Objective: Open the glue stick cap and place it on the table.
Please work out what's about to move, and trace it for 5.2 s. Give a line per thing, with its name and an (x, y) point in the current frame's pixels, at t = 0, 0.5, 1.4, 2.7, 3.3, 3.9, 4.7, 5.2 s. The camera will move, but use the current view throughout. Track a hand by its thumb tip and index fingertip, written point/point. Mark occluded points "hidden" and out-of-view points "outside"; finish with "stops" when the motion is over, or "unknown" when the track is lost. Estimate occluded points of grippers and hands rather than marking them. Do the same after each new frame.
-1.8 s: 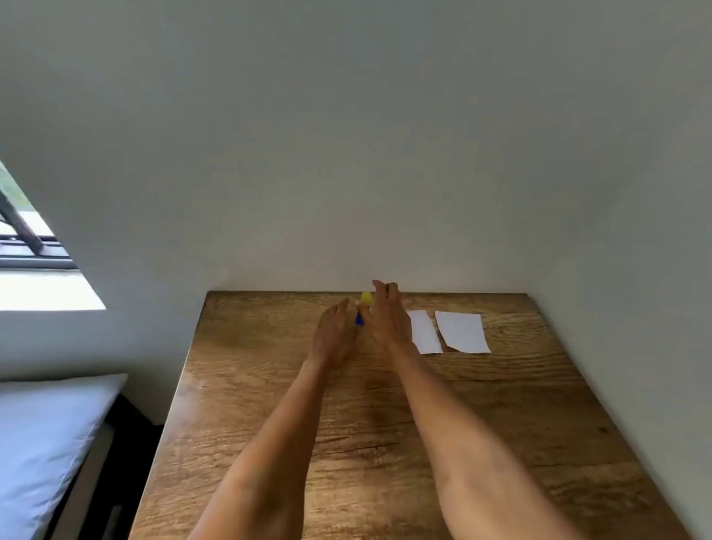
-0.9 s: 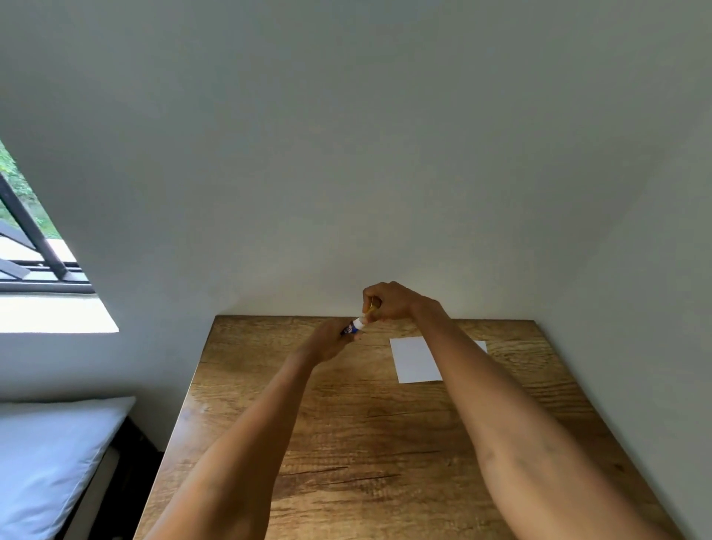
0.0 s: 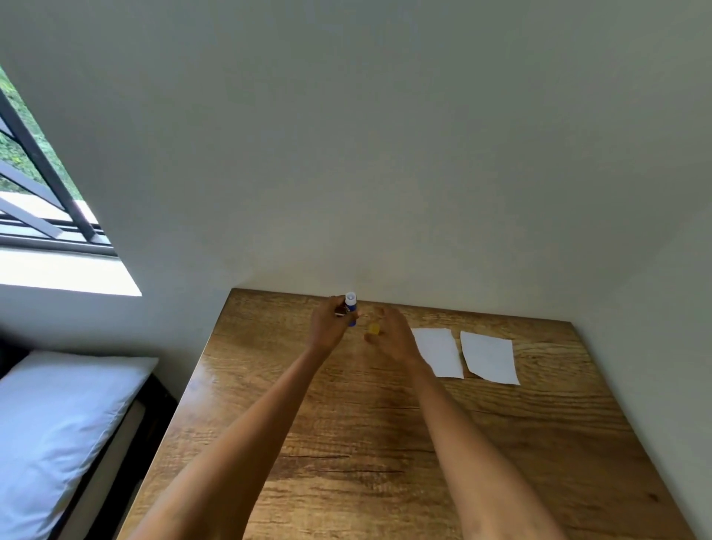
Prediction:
blue glue stick: (350, 308) (370, 277) (332, 305) (330, 310) (334, 307) (338, 314) (349, 319) (348, 314)
left hand: (359, 313)/(353, 306) (377, 277)/(371, 268) (326, 310)/(334, 308) (332, 318)/(337, 305) (339, 312)/(341, 302) (342, 314)/(343, 303) (352, 318)/(355, 308) (349, 314)/(354, 302)
right hand: (366, 335)/(372, 311) (377, 288)/(360, 285) (343, 298)/(316, 315) (340, 317)/(314, 319) (346, 312)/(315, 302) (348, 317)/(318, 324) (355, 317)/(332, 343) (355, 320)/(325, 315)

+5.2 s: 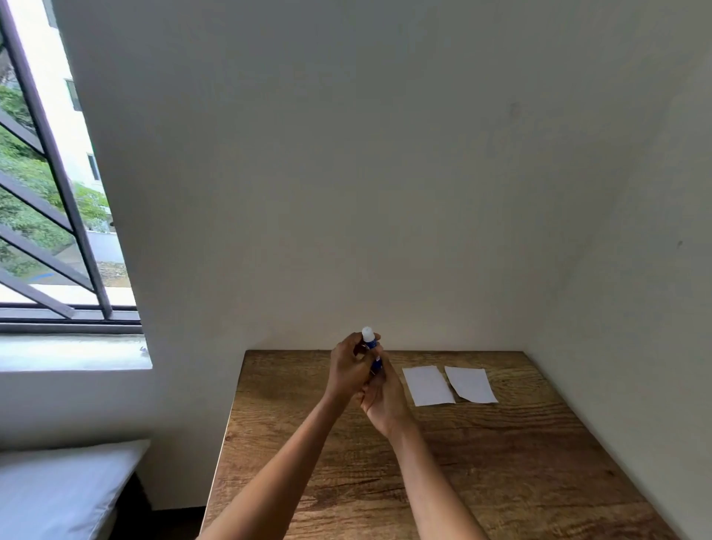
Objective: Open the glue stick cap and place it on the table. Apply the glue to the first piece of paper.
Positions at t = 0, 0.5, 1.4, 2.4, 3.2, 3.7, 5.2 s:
blue glue stick: (373, 349) (367, 357) (361, 361) (344, 367) stops
white paper square: (428, 385) (428, 385) (428, 385) (428, 385) (432, 382) (425, 391) (338, 422)
left hand: (374, 348)/(375, 339) (371, 356)/(370, 348) (364, 363)/(366, 362) (349, 371)/(343, 358) (424, 393)/(412, 388) (410, 392)/(406, 387) (330, 433)/(318, 411)
right hand: (379, 352)/(354, 352) (375, 363)/(357, 368) (366, 365)/(352, 378) (342, 368)/(338, 367) (440, 399)/(446, 382) (447, 398)/(452, 387) (337, 364)/(339, 369)

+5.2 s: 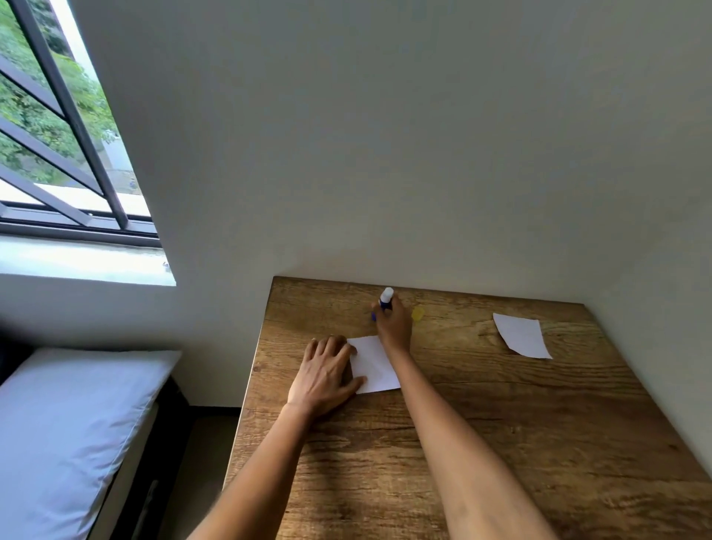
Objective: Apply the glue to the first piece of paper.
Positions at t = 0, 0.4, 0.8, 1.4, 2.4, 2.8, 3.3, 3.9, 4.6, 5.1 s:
blue glue stick: (383, 304) (387, 323) (373, 320) (357, 325) (376, 325) (414, 318) (403, 319) (393, 317) (404, 348) (428, 341)
left hand: (365, 376)/(352, 350) (362, 373)/(355, 345) (362, 376)/(354, 347) (362, 378)/(353, 347) (363, 378)/(354, 348) (362, 378)/(353, 347) (360, 377)/(342, 335) (371, 362)/(372, 334) (376, 362)/(369, 334) (377, 364)/(396, 345)
right hand: (376, 302)/(377, 307) (397, 322)/(397, 327) (371, 320)/(374, 315) (352, 329)/(358, 325) (369, 329)/(374, 324) (413, 317)/(414, 318) (402, 318)/(403, 317) (390, 318)/(393, 314) (398, 350)/(404, 347) (428, 339)/(432, 339)

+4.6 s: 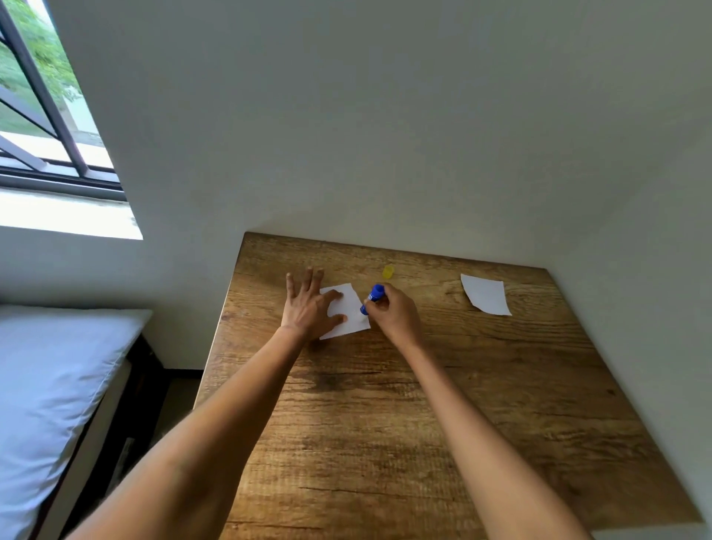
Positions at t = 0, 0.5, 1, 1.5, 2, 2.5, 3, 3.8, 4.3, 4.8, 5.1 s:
blue glue stick: (372, 299) (394, 292) (399, 286) (377, 281) (380, 295) (396, 308) (397, 300) (394, 284) (386, 280) (390, 304) (393, 316)
white paper square: (339, 311) (346, 325) (346, 317) (347, 316) (349, 315) (353, 315) (340, 315) (357, 314) stops
left hand: (345, 314)/(340, 289) (345, 314)/(364, 297) (366, 328)/(358, 300) (355, 325)/(359, 294) (354, 323)/(355, 296) (363, 318)/(347, 298) (344, 317)/(367, 306) (370, 317)/(364, 293) (370, 323)/(367, 292) (367, 323)/(362, 292) (367, 325)/(360, 294)
right hand: (366, 302)/(371, 300) (394, 290)/(398, 291) (396, 284)/(402, 280) (373, 278)/(379, 276) (374, 297)/(380, 296) (393, 304)/(397, 303) (395, 297)/(399, 294) (389, 281)/(393, 281) (380, 278)/(386, 278) (381, 302)/(390, 295) (386, 315)/(394, 309)

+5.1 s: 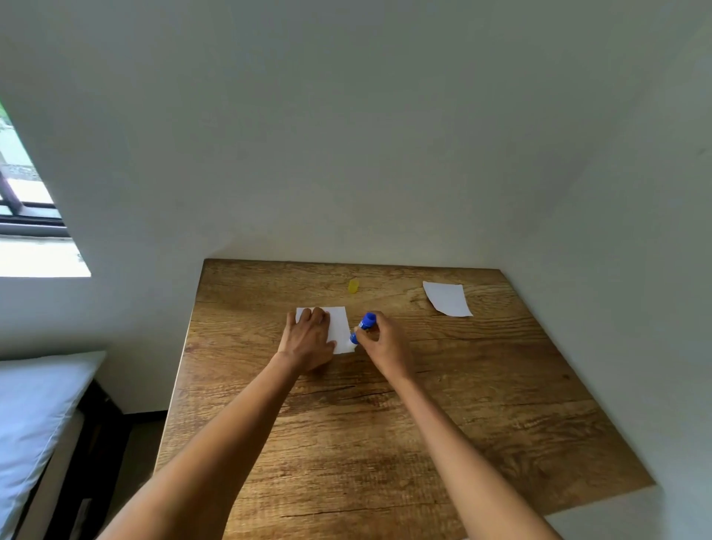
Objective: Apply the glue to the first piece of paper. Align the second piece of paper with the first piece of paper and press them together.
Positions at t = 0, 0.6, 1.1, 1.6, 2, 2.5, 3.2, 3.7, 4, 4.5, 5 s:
blue glue stick: (362, 328) (390, 276) (386, 271) (381, 274) stops
white paper square: (447, 298) (447, 298) (447, 298) (447, 298) (448, 297) (445, 298) (383, 325) (339, 320) (331, 326) stops
left hand: (337, 340)/(327, 310) (361, 307)/(360, 291) (384, 284)/(384, 271) (381, 285)/(379, 273) (415, 298)/(411, 285) (432, 303)/(426, 294) (367, 297)/(369, 301) (311, 325)/(308, 322) (304, 326)/(297, 318) stops
right hand: (354, 328)/(362, 321) (387, 282)/(394, 274) (382, 278)/(382, 272) (379, 278)/(378, 274) (438, 300)/(438, 285) (449, 303)/(447, 292) (402, 298)/(401, 305) (367, 311)/(367, 313) (357, 315)/(358, 318) (353, 316)/(356, 318) (353, 318)/(351, 327)

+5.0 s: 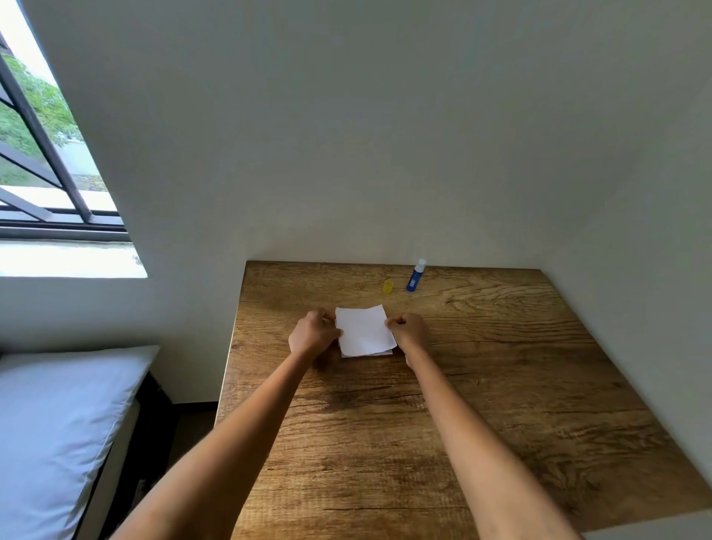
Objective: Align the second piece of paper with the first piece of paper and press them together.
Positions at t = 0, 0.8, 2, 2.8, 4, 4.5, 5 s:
left hand: (340, 329)/(332, 317) (342, 333)/(338, 308) (351, 354)/(332, 310) (333, 351)/(331, 309) (361, 296)/(359, 304) (354, 288)/(355, 293) (349, 284)/(353, 284)
right hand: (388, 319)/(387, 327) (386, 322)/(387, 326) (383, 366)/(381, 345) (339, 322)/(338, 307) (368, 307)/(373, 304) (378, 312)/(388, 306) (386, 305)/(387, 314)

